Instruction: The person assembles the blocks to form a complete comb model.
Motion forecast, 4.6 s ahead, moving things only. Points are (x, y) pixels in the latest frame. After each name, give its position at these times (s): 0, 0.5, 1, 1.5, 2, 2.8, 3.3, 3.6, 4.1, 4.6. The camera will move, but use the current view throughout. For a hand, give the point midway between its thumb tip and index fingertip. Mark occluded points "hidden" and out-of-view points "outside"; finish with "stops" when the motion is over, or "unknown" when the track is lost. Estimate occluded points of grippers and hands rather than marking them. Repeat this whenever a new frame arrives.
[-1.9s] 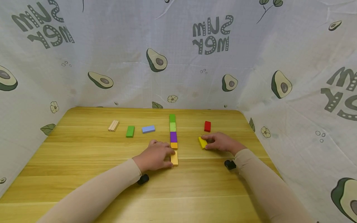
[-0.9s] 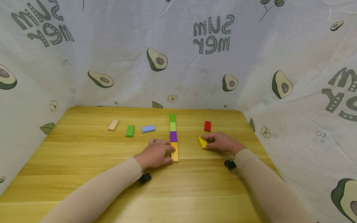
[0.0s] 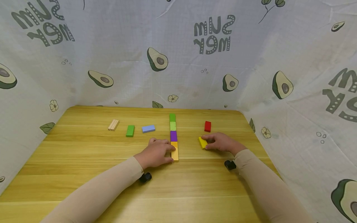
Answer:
left hand: (181, 157) (181, 157) (178, 154) (155, 134) (121, 126) (117, 127) stops

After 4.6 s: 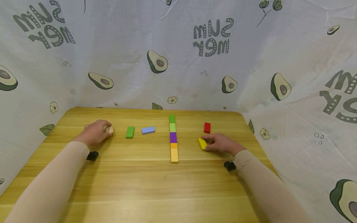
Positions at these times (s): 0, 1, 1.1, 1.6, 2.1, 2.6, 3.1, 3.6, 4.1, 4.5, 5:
natural wood block: (110, 129) (145, 153) (149, 158) (166, 172) (173, 174) (175, 171) stops
left hand: (116, 130) (152, 156) (156, 161) (173, 176) (179, 178) (181, 175) (181, 174) (181, 173) (182, 161) (183, 154) (182, 154)

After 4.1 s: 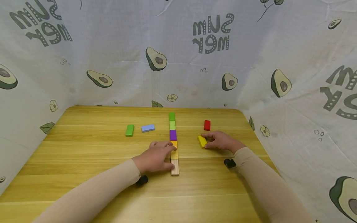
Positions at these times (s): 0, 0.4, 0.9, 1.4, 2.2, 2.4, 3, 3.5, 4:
yellow block: (202, 141) (202, 141) (202, 141) (202, 141) (203, 141) (203, 140) (199, 128) (191, 117) (183, 116)
left hand: (182, 159) (183, 152) (182, 152) unknown
right hand: (209, 142) (209, 141) (209, 141) (209, 142) (208, 142) (210, 142) (207, 129) (199, 117) (192, 115)

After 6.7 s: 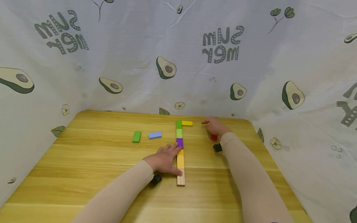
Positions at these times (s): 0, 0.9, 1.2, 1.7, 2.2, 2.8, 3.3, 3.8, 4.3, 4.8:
red block: (214, 136) (214, 135) (214, 135) (214, 136) (214, 135) (213, 136) (213, 135) (201, 131) (192, 130) (190, 130)
right hand: (211, 126) (222, 137) (223, 137) (223, 137) (222, 137) (223, 137) (222, 137) (209, 133) (201, 132) (198, 132)

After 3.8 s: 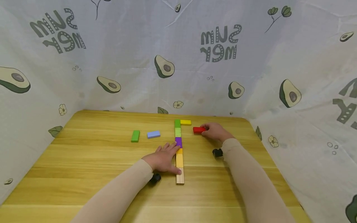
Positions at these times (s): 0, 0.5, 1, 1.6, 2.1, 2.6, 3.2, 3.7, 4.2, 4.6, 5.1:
red block: (199, 130) (191, 129) (189, 129) stops
right hand: (208, 132) (200, 131) stops

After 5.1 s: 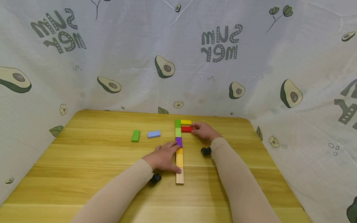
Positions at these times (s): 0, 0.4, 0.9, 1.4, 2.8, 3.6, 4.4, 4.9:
green block: (136, 136) (136, 136) (136, 136) (136, 136) (133, 135) (143, 125) (188, 135) (190, 137)
left hand: (188, 160) (188, 158) (152, 135) (142, 137) (135, 138) (146, 128) (190, 136) (192, 138)

